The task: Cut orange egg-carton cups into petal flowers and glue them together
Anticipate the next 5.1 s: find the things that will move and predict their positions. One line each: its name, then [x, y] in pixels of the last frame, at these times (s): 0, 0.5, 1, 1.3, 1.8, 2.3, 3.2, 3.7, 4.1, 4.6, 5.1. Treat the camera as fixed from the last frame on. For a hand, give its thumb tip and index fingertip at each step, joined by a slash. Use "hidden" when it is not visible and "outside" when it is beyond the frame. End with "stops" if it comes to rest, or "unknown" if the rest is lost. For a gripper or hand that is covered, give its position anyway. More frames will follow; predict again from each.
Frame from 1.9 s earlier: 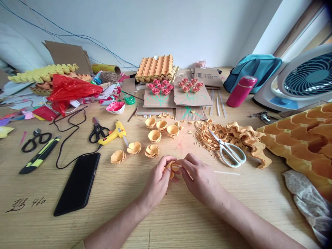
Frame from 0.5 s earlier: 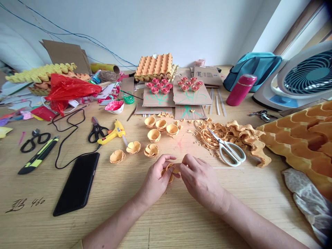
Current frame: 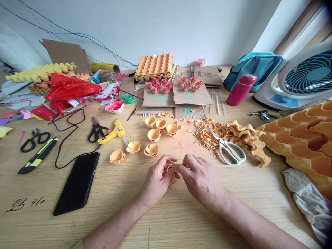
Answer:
thin white stick: [215, 165] [217, 166] [217, 167] [217, 165] [216, 167] [215, 168] [216, 166] [218, 167] [218, 172] [217, 175] [220, 172]
orange egg-carton petal flower: [171, 171] [171, 171] [171, 168] [172, 169] [172, 168] [171, 168] [172, 169] [171, 164] [171, 162] [172, 164] [175, 167]
left hand: [175, 167]/[177, 163] [176, 167]/[176, 160] [175, 165]/[174, 159] [176, 166]/[174, 164] [175, 165]/[174, 166] [174, 164]/[174, 166] [175, 165]/[172, 167] [176, 172]/[175, 158] [176, 168]/[174, 157] [173, 169]/[174, 159] [174, 174]/[179, 161]
right hand: [181, 169]/[179, 174] [183, 168]/[177, 173] [182, 166]/[174, 165] [183, 167]/[179, 172] [182, 166]/[176, 168] [181, 166]/[175, 168] [181, 165]/[176, 169] [185, 163]/[180, 161] [182, 164]/[178, 165] [181, 168]/[177, 170] [184, 167]/[183, 171]

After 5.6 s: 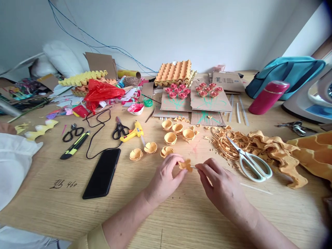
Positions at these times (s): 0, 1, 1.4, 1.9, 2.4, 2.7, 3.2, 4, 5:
orange egg-carton petal flower: [186, 165] [152, 147] stops
small stack of orange petal cups: [136, 155] [137, 154] [137, 154] [148, 158] [157, 164] [158, 163] [158, 165] [157, 162] [167, 154]
nested orange egg-carton cups: [170, 138] [170, 138] [170, 138] [170, 138] [170, 138] [170, 138] [170, 138] [165, 133] [165, 133]
layered orange petal cups: [167, 152] [167, 152] [167, 152] [167, 152] [167, 152] [167, 152] [167, 152] [167, 152] [174, 145]
left hand: [183, 168]/[185, 165] [147, 146]/[148, 147] [143, 158]/[140, 148] [153, 163]/[152, 153] [162, 170]/[162, 163] [162, 169]/[161, 159] [175, 145]/[167, 131] [164, 160]/[161, 147] [171, 159]/[169, 147]

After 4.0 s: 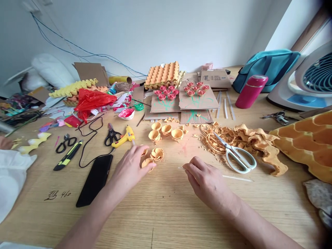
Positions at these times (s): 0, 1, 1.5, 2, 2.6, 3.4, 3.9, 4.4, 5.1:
thin white stick: [226, 176] [226, 176] [223, 175] [223, 176] [224, 176] [228, 181] [231, 182] [228, 182] [226, 181]
small stack of orange petal cups: [148, 164] [157, 156] [153, 155] [153, 152] [152, 151] [150, 153] stops
orange egg-carton petal flower: hidden hidden hidden hidden hidden [179, 162] [182, 165] [181, 169] [178, 171]
layered orange petal cups: [157, 154] [163, 146] stops
left hand: [153, 161]/[150, 149] [162, 160]/[159, 149] [155, 158]/[155, 157] [152, 155]/[154, 158] [150, 155]/[153, 158] [175, 170]/[179, 168] [174, 173]/[182, 171] [180, 173]/[183, 163] [176, 167]/[181, 162]
right hand: [190, 170]/[185, 172] [190, 170]/[186, 172] [188, 170]/[184, 172] [189, 170]/[184, 173] [189, 169]/[184, 172] [189, 167]/[185, 171] [191, 167]/[186, 162] [191, 168]/[183, 167] [190, 171]/[180, 170]

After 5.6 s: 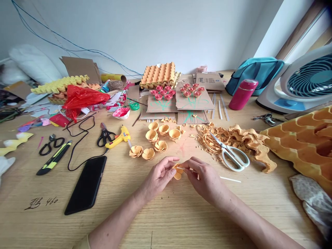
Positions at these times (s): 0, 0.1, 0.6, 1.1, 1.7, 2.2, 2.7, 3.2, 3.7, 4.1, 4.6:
thin white stick: [223, 178] [222, 177] [221, 174] [221, 173] [219, 174] [219, 173] [218, 172] stops
left hand: [178, 169]/[179, 161] [177, 168]/[179, 161] [176, 168]/[179, 159] [175, 167]/[179, 158] [175, 170]/[180, 162] [175, 168]/[176, 167] stops

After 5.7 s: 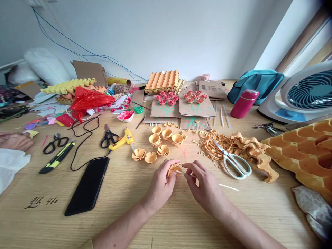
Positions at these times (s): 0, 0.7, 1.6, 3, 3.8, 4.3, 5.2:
thin white stick: [221, 185] [221, 183] [222, 180] [221, 177] [223, 178] [222, 178] [220, 177]
orange egg-carton petal flower: [174, 169] [177, 172] stops
left hand: [175, 171]/[180, 163] [177, 177]/[183, 165] [180, 172]/[182, 172] [180, 172]/[179, 174] stops
right hand: [188, 173]/[181, 168] [187, 173]/[180, 171] [189, 175]/[183, 178] [186, 174]/[182, 175] [187, 174]/[182, 177] [186, 174]/[183, 179] [188, 173]/[181, 173]

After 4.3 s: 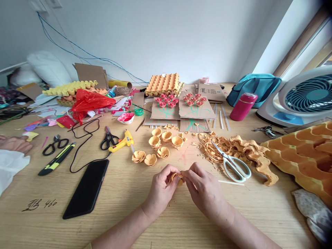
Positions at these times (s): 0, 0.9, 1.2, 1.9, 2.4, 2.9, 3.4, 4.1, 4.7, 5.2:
orange egg-carton petal flower: [177, 177] [176, 176] [176, 177] [174, 169] [179, 174] [176, 175] stops
left hand: [180, 176]/[179, 177] [178, 176]/[178, 176] [178, 177]/[179, 176] [177, 172]/[178, 163] [182, 180]/[183, 168] [180, 176]/[180, 174] stops
right hand: [186, 176]/[183, 181] [187, 176]/[180, 176] [186, 176]/[182, 180] [192, 171]/[189, 175] [189, 175]/[182, 174] [189, 177]/[179, 176] [189, 178]/[183, 180] [188, 177]/[181, 177] [188, 177]/[182, 179] [188, 176]/[183, 180]

